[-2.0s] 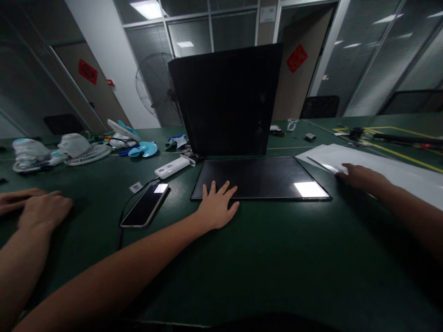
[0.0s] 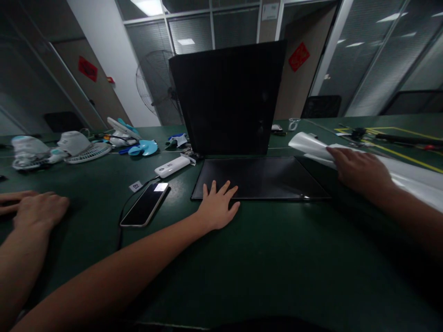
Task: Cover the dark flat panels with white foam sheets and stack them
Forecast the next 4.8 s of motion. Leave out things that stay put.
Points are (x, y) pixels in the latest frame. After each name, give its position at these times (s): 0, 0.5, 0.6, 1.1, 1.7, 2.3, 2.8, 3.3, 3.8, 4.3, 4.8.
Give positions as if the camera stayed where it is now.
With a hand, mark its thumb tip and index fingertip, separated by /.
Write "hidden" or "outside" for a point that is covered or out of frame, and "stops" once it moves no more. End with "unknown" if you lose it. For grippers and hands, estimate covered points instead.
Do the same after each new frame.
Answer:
glossy white sheet: (384, 168) (315, 187) (307, 191) (259, 178) (253, 179) (254, 179) (255, 179) (255, 179) (255, 179) (255, 179) hidden
translucent white sheet: hidden (384, 172) (384, 172) (384, 172) (384, 172) (384, 172) (389, 170) (391, 172) (384, 165) (321, 165) (286, 178)
left hand: (241, 203)/(237, 186) (243, 209)/(252, 191) (246, 212)/(252, 198) (244, 204)/(227, 200) (240, 203)/(233, 185) (238, 203)/(237, 197) (237, 202)/(237, 197) (237, 202)/(238, 197) (237, 203)/(237, 196) (236, 203)/(237, 196) (244, 211)/(254, 207)
right hand: (336, 167)/(327, 150) (286, 213)/(267, 197) (287, 218)/(266, 204) (294, 205)/(278, 192) (303, 178)/(305, 168) (320, 170)/(320, 164) (348, 172)/(359, 169) (346, 175)/(352, 173) (361, 171)/(360, 163) (305, 179)/(308, 180) (289, 201)/(274, 192)

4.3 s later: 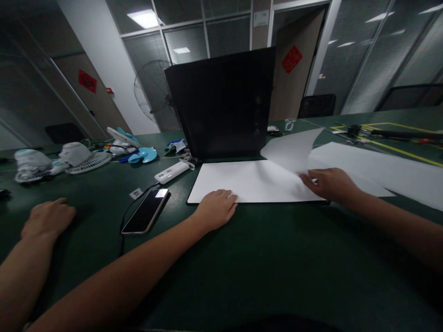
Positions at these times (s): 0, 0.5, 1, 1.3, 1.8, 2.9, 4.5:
translucent white sheet: (315, 164) (279, 179) (269, 179) (258, 180) (253, 180) stops
left hand: (235, 205)/(237, 198) (243, 213)/(252, 208) (229, 202)/(244, 188) (220, 197)/(228, 185) (232, 203)/(237, 199) (235, 203)/(235, 198) (235, 203)/(237, 199)
right hand: (302, 178)/(306, 179) (288, 201)/(273, 193) (292, 197)/(276, 187) (297, 197)/(287, 193) (291, 199)/(282, 197) (291, 203)/(278, 198) (338, 168)/(363, 165)

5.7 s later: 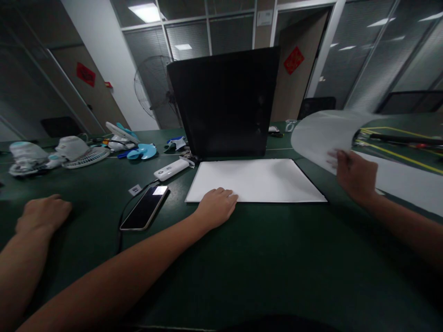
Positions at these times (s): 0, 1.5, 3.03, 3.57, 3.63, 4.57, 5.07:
translucent white sheet: (332, 143) (277, 182) (264, 181) stops
left hand: (235, 202)/(236, 199) (204, 177)/(193, 176) (227, 196)/(211, 178) (229, 206)/(221, 185) (229, 206)/(221, 185) (228, 206)/(220, 185) (226, 195)/(219, 182)
right hand: (336, 157)/(333, 155) (314, 172)/(324, 172) (311, 186)/(306, 167) (315, 203)/(298, 180) (316, 203)/(299, 180) (320, 192)/(306, 175) (313, 185)/(309, 172)

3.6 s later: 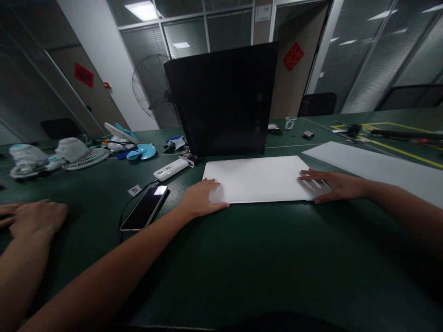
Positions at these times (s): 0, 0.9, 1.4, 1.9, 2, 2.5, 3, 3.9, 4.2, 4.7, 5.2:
left hand: (229, 205)/(220, 184) (228, 205)/(219, 184) (225, 194)/(219, 181) (217, 185)/(211, 177) (216, 187)/(211, 177) (215, 185)/(214, 181) (216, 184)/(214, 179) (228, 213)/(229, 187) (223, 210)/(226, 191) (225, 208)/(225, 192) (226, 207)/(224, 190)
right hand: (316, 200)/(299, 178) (320, 190)/(306, 173) (313, 182)/(309, 169) (312, 184)/(308, 170) (312, 184)/(307, 170) (311, 181)/(308, 168) (311, 177)/(309, 168) (316, 175)/(312, 167) (322, 175)/(316, 168) (297, 209)/(279, 185) (295, 204)/(278, 187)

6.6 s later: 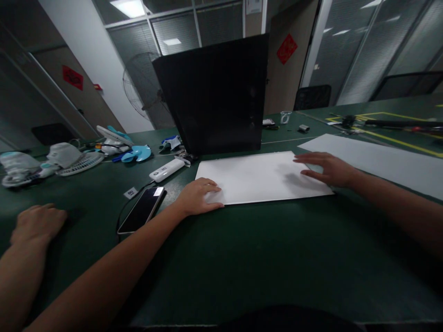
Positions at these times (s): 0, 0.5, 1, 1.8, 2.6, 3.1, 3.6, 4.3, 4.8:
translucent white sheet: (379, 160) (351, 146) (329, 135) (265, 178) (256, 179) stops
left hand: (223, 206)/(221, 191) (223, 206)/(221, 192) (222, 201)/(222, 191) (210, 199)/(218, 194) (188, 179)/(198, 176) (201, 181)/(198, 177) (198, 184)/(199, 177) (207, 182)/(200, 175) (216, 212)/(222, 186)

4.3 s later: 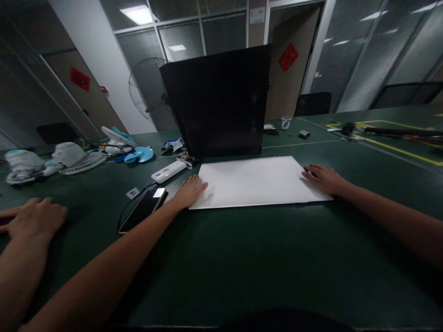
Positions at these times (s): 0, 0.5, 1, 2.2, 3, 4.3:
left hand: (208, 184)/(201, 177) (216, 214)/(223, 188) (214, 211)/(220, 191) (217, 208)/(221, 191) (217, 208)/(220, 193) (221, 203)/(216, 181)
right hand: (303, 173)/(304, 169) (319, 203)/(296, 176) (320, 202)/(297, 179) (287, 206)/(271, 191) (288, 202)/(275, 196) (320, 162)/(311, 154)

